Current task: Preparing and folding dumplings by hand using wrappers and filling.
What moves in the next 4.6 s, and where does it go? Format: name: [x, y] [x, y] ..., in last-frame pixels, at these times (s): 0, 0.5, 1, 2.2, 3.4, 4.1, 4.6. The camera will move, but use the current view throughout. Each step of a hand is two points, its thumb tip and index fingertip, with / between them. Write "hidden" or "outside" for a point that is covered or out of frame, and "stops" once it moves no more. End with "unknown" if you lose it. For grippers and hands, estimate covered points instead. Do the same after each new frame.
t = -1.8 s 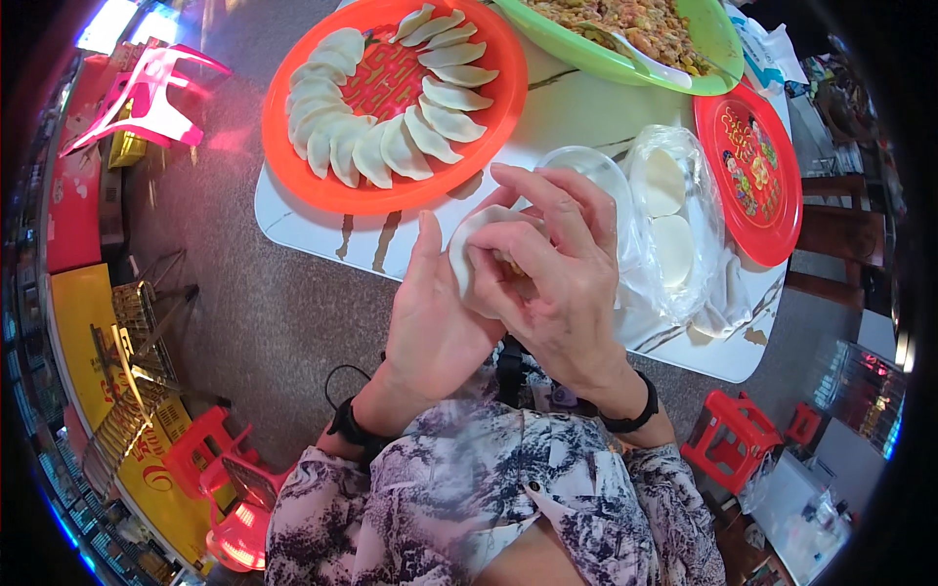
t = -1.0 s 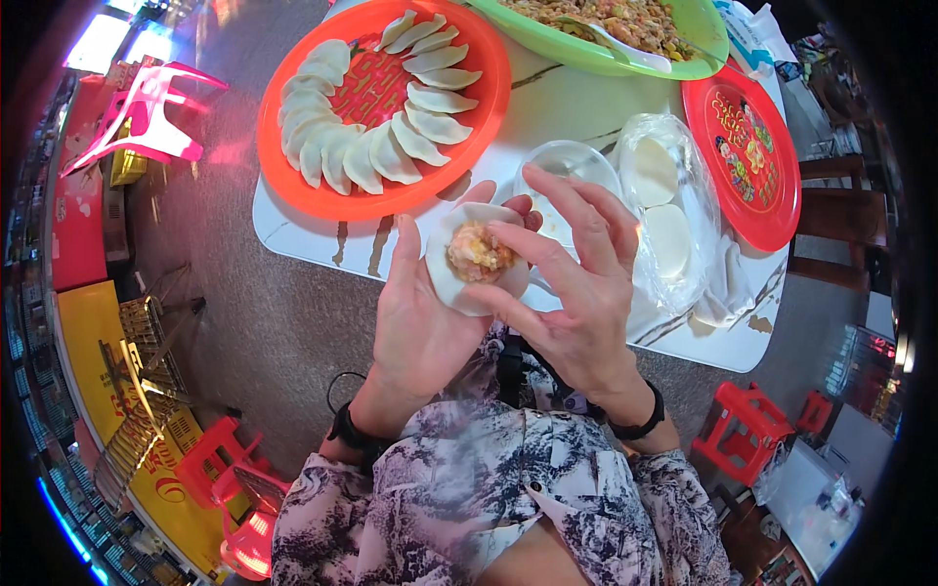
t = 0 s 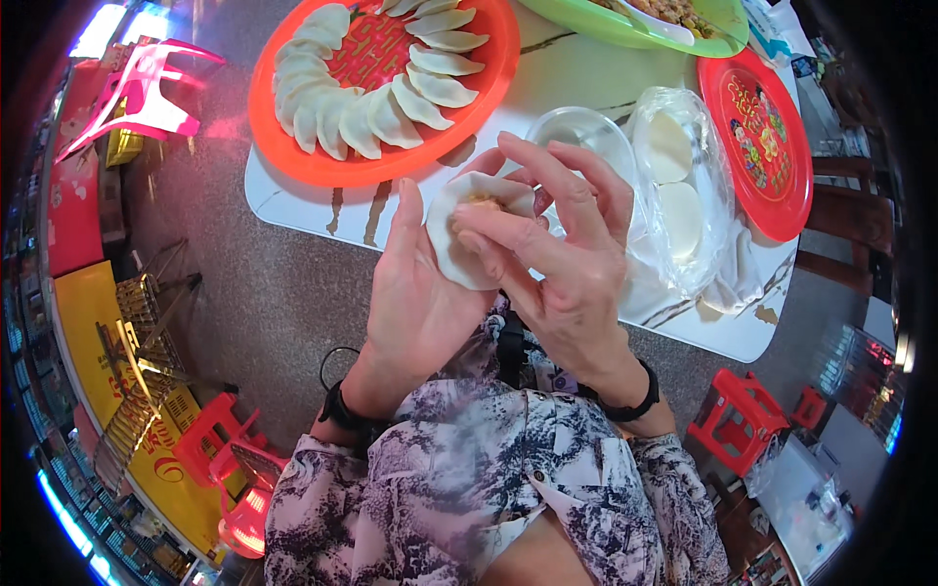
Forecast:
white dumpling wrapper with meat filling: [478, 229] [479, 226] [467, 230] [490, 237] [493, 206] [445, 214] [490, 223]
left hand: [393, 182]/[494, 149] [392, 176]/[496, 148] [379, 180]/[474, 148] [415, 181]/[515, 168] [427, 161]/[500, 132] [367, 173]/[452, 143] [402, 181]/[500, 147]
right hand: [482, 248]/[484, 214] [496, 282]/[501, 221] [620, 215]/[635, 160] [545, 275]/[547, 212] [508, 335]/[532, 250] [528, 253]/[567, 179] [475, 272]/[497, 186]

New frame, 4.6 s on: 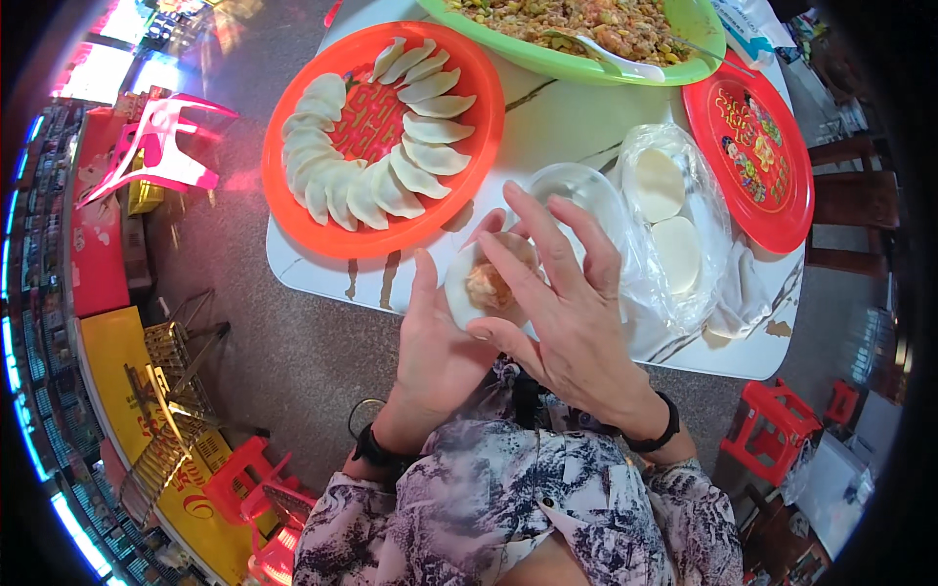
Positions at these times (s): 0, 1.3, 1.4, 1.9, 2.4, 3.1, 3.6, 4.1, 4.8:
white dumpling wrapper with meat filling: [488, 286] [469, 274] [468, 273] [459, 273] [460, 271] [462, 268] [471, 269] [479, 272] [472, 305]
left hand: [406, 252]/[492, 213] [382, 237]/[471, 198] [380, 238]/[471, 198] [368, 237]/[459, 193] unknown
right hand: [477, 331]/[492, 251] [501, 402]/[504, 340] [494, 396]/[494, 331] [496, 377]/[491, 318] [547, 290]/[581, 236] [510, 358]/[520, 287] [500, 372]/[509, 297] [481, 384]/[482, 315] [499, 336]/[499, 265]

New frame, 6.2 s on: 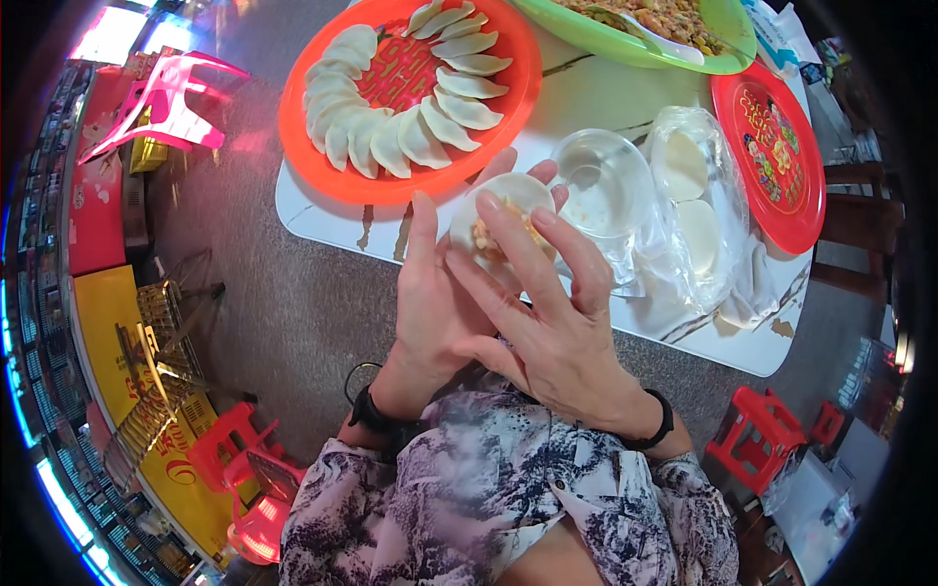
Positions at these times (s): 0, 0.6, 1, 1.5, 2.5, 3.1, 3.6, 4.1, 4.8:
white dumpling wrapper with meat filling: [498, 230] [490, 239] [505, 263] [512, 266] [541, 254] [529, 243] [531, 253] [561, 241] [555, 255]
left hand: [406, 187]/[509, 153] [394, 189]/[503, 160] [440, 205]/[535, 185] [503, 249]/[535, 222] [570, 288]/[554, 165] [558, 277]/[549, 164] [566, 297]/[567, 180] [576, 290]/[567, 167] [568, 292]/[561, 162]
right hand: [459, 347]/[469, 261] [532, 310]/[517, 280] [554, 328]/[529, 308] [535, 291]/[531, 277] [574, 264]/[582, 231] [566, 261]/[572, 208] [564, 270]/[570, 240] [574, 267]/[591, 201] [569, 280]/[584, 226]

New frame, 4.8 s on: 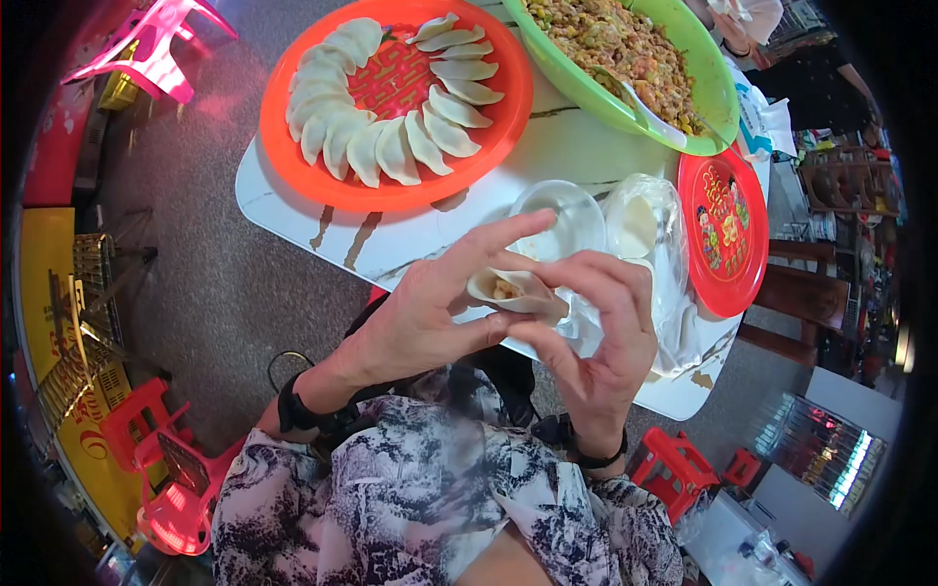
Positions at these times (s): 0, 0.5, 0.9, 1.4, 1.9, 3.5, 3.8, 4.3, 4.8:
white dumpling wrapper with meat filling: [516, 293] [504, 294] [512, 297] [516, 303] [505, 305] [499, 282] stops
left hand: [519, 327]/[540, 209] [515, 328]/[545, 221] [515, 332]/[541, 229] [514, 336]/[531, 204] [507, 335]/[521, 192] [507, 308]/[504, 198] [509, 307]/[518, 215] [488, 278]/[515, 218] [486, 275]/[511, 230]
right hand: [524, 317]/[551, 273] [521, 313]/[526, 288] [512, 318]/[528, 280] [517, 324]/[517, 283] [494, 304]/[495, 284] [500, 309]/[523, 252] [505, 287]/[508, 259] [521, 296]/[545, 250] [513, 280]/[528, 262]

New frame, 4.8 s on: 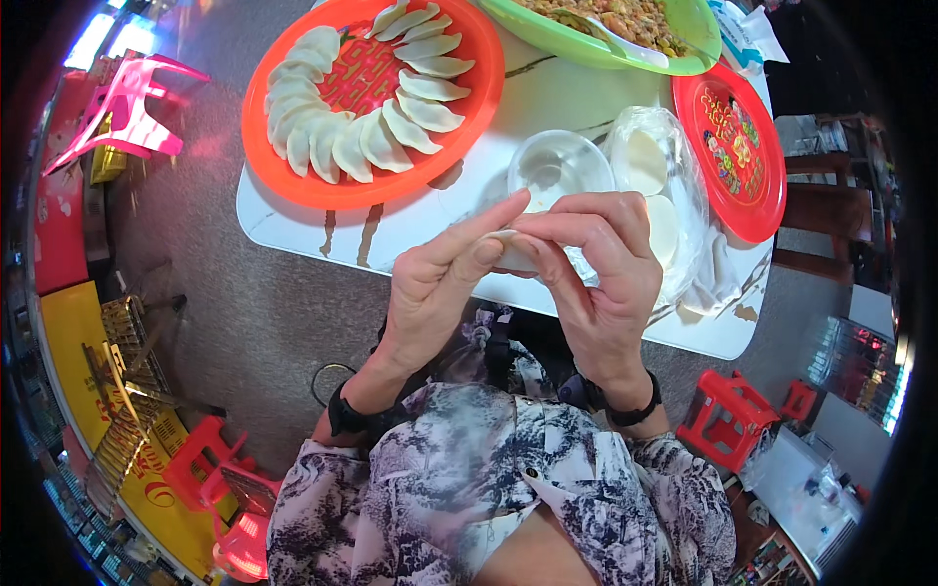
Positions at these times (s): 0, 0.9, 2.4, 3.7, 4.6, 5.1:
white dumpling wrapper with meat filling: [511, 251] [486, 233] [481, 247] [486, 272] [482, 255] [152, 132]
left hand: [493, 243]/[511, 193] [461, 235]/[475, 207] [489, 262]/[490, 232] [462, 275]/[463, 200] [492, 270]/[465, 167] [137, 159]/[127, 85]
right hand: [522, 243]/[531, 221] [516, 269]/[541, 219] [511, 254]/[520, 233] [472, 339]/[488, 194] [478, 286]/[476, 165] [466, 294]/[485, 136]

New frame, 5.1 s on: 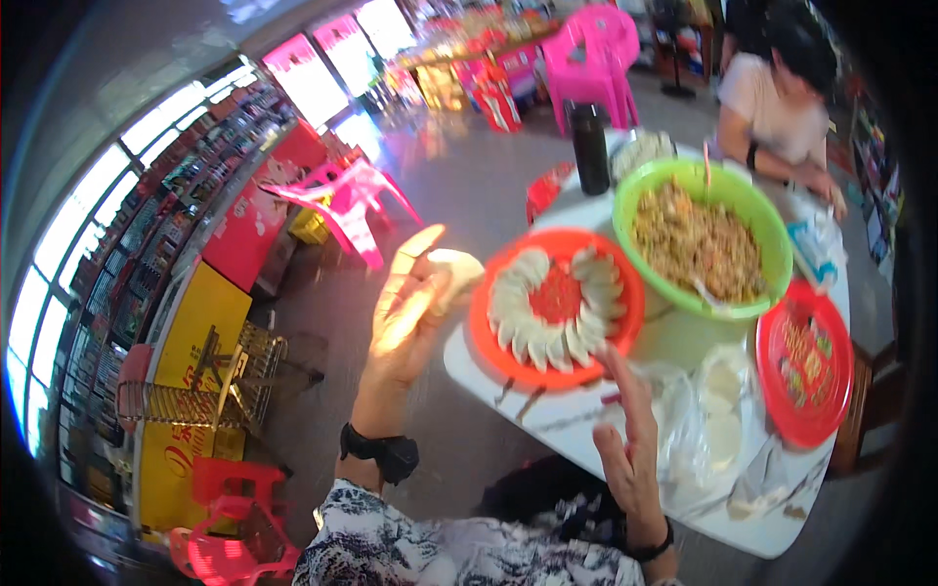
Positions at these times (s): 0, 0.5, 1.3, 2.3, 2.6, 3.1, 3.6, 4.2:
white dumpling wrapper with meat filling: [454, 275] [587, 405] [588, 433] [602, 416] [603, 423] [611, 423] [604, 428] [607, 436]
left hand: [446, 285]/[441, 234] [575, 416]/[589, 369] [595, 453]/[605, 367] [594, 427]/[590, 367] [594, 439]/[594, 361] [603, 436]/[593, 355] [600, 452]/[602, 365] [603, 452]/[604, 369]
right hand: [581, 430]/[615, 352] [593, 424]/[604, 378] [605, 433]/[601, 403] [599, 421]/[607, 385] [595, 427]/[602, 391] [601, 428]/[614, 387] [606, 423]/[604, 408] [597, 437]/[606, 420]

